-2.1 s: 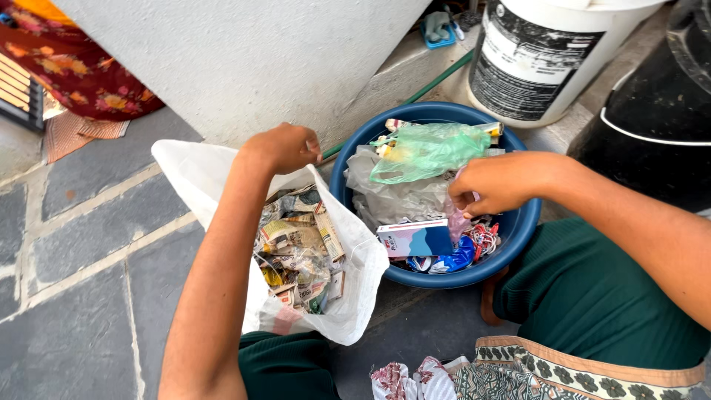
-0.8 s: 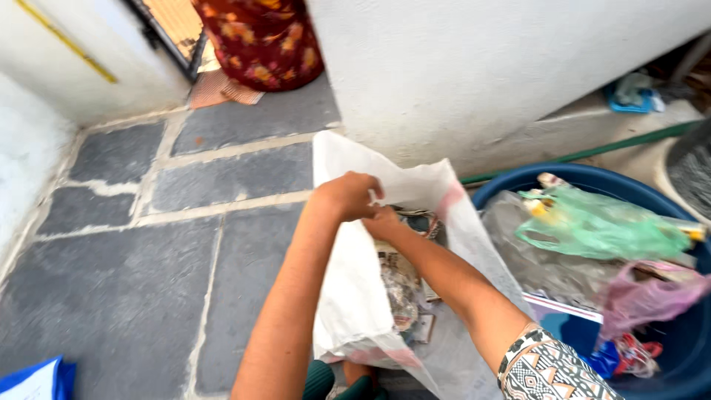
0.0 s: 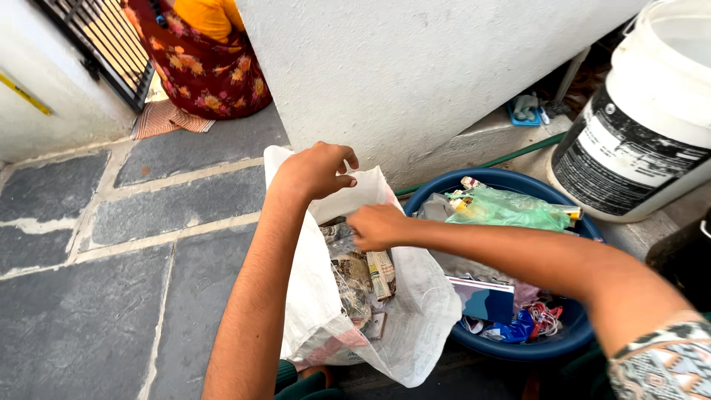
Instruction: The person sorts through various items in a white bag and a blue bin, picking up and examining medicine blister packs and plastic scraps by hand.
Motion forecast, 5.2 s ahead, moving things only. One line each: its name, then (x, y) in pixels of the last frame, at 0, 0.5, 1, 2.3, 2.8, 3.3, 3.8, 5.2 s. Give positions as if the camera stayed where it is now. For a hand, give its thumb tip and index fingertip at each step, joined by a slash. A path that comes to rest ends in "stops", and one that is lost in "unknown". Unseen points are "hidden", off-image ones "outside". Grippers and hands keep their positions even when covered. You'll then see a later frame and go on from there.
white woven sack: (361, 272) (403, 274) stops
silver blister pack with yellow pill: hidden (531, 169) (563, 125) (538, 119) (539, 116) (490, 126) (512, 166) (518, 159)
green rubber band: hidden (541, 189) (572, 154) (553, 162) (555, 145) (548, 159) (539, 164) (535, 156)
left hand: (352, 184)/(349, 167) (523, 174)/(522, 164) (548, 165)/(552, 160) (558, 183)/(546, 173) (548, 141)/(506, 120) (496, 130)/(487, 129) (496, 160)/(501, 152) (503, 171)/(491, 128)
right hand: (364, 238)/(366, 234) (543, 186)/(530, 190) (576, 165)/(563, 167) (556, 151)/(551, 151) (559, 145)/(550, 143) (543, 158)/(558, 142) (533, 163)/(533, 142) (538, 157)/(546, 130)

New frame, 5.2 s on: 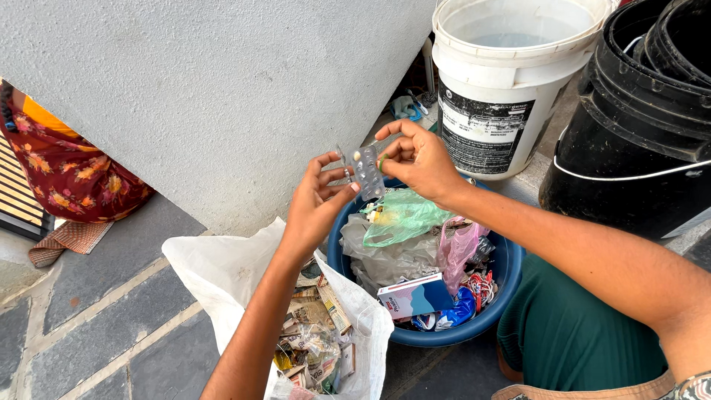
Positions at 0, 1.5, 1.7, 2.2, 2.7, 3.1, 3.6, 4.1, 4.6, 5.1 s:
silver blister pack: (342, 164) (448, 247) (481, 250) (499, 263) stops
silver blister pack with yellow pill: (368, 172) (412, 152) (414, 151) (416, 150) (375, 194) (357, 218) (367, 219) (368, 228) (379, 241) (359, 233)
green rubber band: (380, 164) (423, 144) (425, 143) (427, 141) (384, 182) (373, 197) (379, 202) hidden hidden hidden
left hand: (356, 188)/(338, 155) (428, 260)/(436, 237) (459, 262)/(465, 236) (444, 209)/(436, 182) (372, 206)/(370, 190) (353, 217)/(348, 203) (366, 224)/(358, 209) (363, 227)/(348, 207) (353, 227)/(353, 204) (331, 231)/(332, 208)
right hand: (381, 165)/(378, 141) (425, 146)/(424, 126) (426, 144)/(424, 125) (427, 141)/(426, 120) (387, 183)/(376, 162) (370, 199)/(366, 188) (376, 205)/(371, 199) (375, 217)/(374, 218) (364, 231)/(363, 231) (371, 221)/(364, 211)

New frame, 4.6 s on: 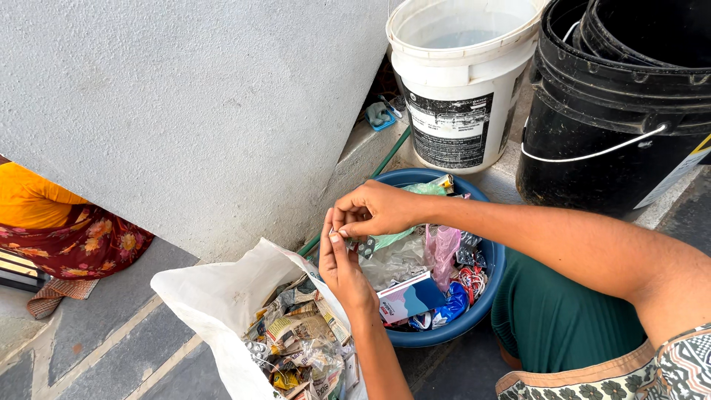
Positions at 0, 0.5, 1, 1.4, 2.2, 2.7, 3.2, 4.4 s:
silver blister pack with yellow pill: (359, 243) (340, 238) (340, 236) (338, 237) (337, 226) (336, 230) (330, 231) (327, 225)
left hand: (331, 233)/(330, 212) (312, 240)/(311, 219) (314, 242)/(313, 223) (317, 240)/(314, 221) (326, 237)/(335, 228) (331, 238)/(333, 228) (324, 240)/(330, 228) (331, 234)/(330, 226)
right hand: (342, 236)/(341, 236) (347, 225)/(340, 216) (347, 232)/(341, 224) (347, 235)/(344, 228) (346, 227)/(352, 220) (346, 232)/(350, 225) (347, 234)/(341, 227) (341, 229)/(346, 222)

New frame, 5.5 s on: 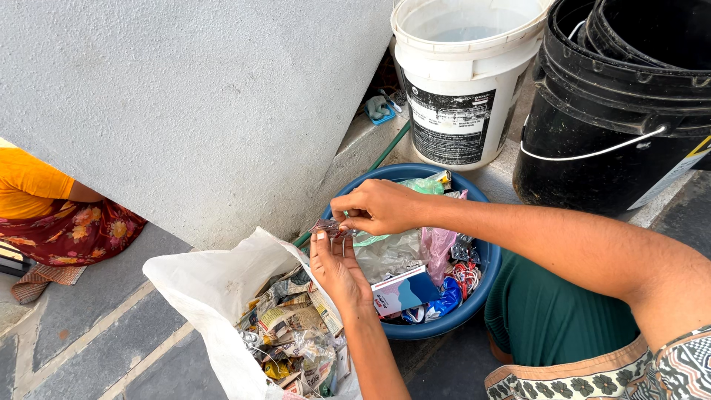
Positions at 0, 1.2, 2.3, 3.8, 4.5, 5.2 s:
silver blister pack with yellow pill: (331, 228) (327, 234) (349, 220) (459, 272) stops
green rubber band: hidden hidden hidden (408, 204) (398, 211) (384, 215)
left hand: (321, 235)/(325, 227) (321, 241)/(315, 228) (345, 229)/(336, 211) (457, 253)/(446, 237) (395, 218)/(400, 212) (379, 221)/(390, 214)
right hand: (345, 231)/(346, 223) (343, 235)/(345, 229) (361, 220)/(366, 212) (407, 202)/(400, 197) (394, 206)/(388, 203) (392, 213)/(384, 204)

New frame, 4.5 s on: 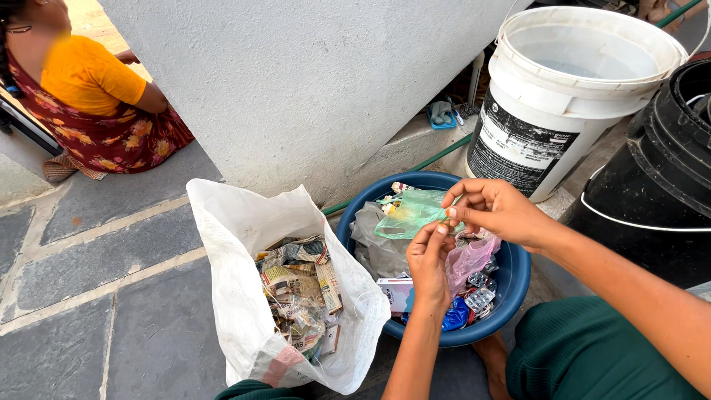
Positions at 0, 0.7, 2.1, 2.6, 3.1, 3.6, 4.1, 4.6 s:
green rubber band: (449, 220) (436, 218) (437, 215) (426, 220) (423, 228) (428, 222) stops
left hand: (442, 225)/(448, 222) (428, 223)/(439, 220) (428, 227)/(432, 221) (415, 226)/(417, 217) (411, 227)/(416, 221) (421, 227)/(426, 220) (416, 227)/(419, 218) (411, 228)/(413, 216)
right hand: (451, 213)/(444, 209) (447, 219)/(441, 208) (445, 211)/(442, 197) (440, 220)/(433, 210) (433, 231)/(430, 221) (439, 220)/(433, 197) stops

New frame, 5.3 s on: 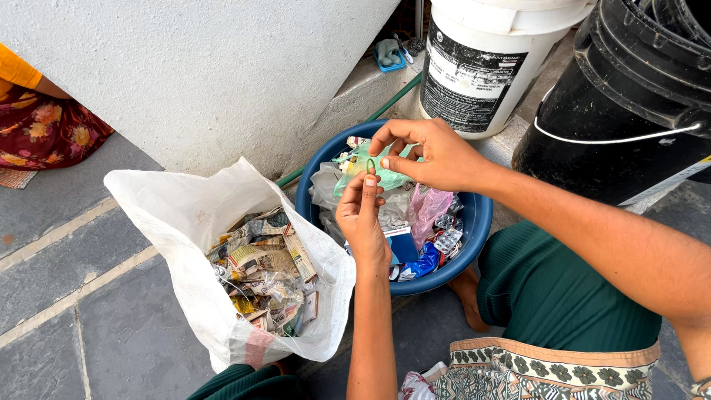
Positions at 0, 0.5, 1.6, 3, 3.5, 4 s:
left hand: (370, 179)/(373, 171) (370, 182)/(375, 174) (356, 181)/(358, 171) (364, 181)/(359, 169) (359, 184)/(356, 170) (357, 180)/(360, 171)
right hand: (381, 165)/(374, 156) (382, 169)/(373, 155) (380, 172)/(362, 164) (374, 174)/(359, 169) stops

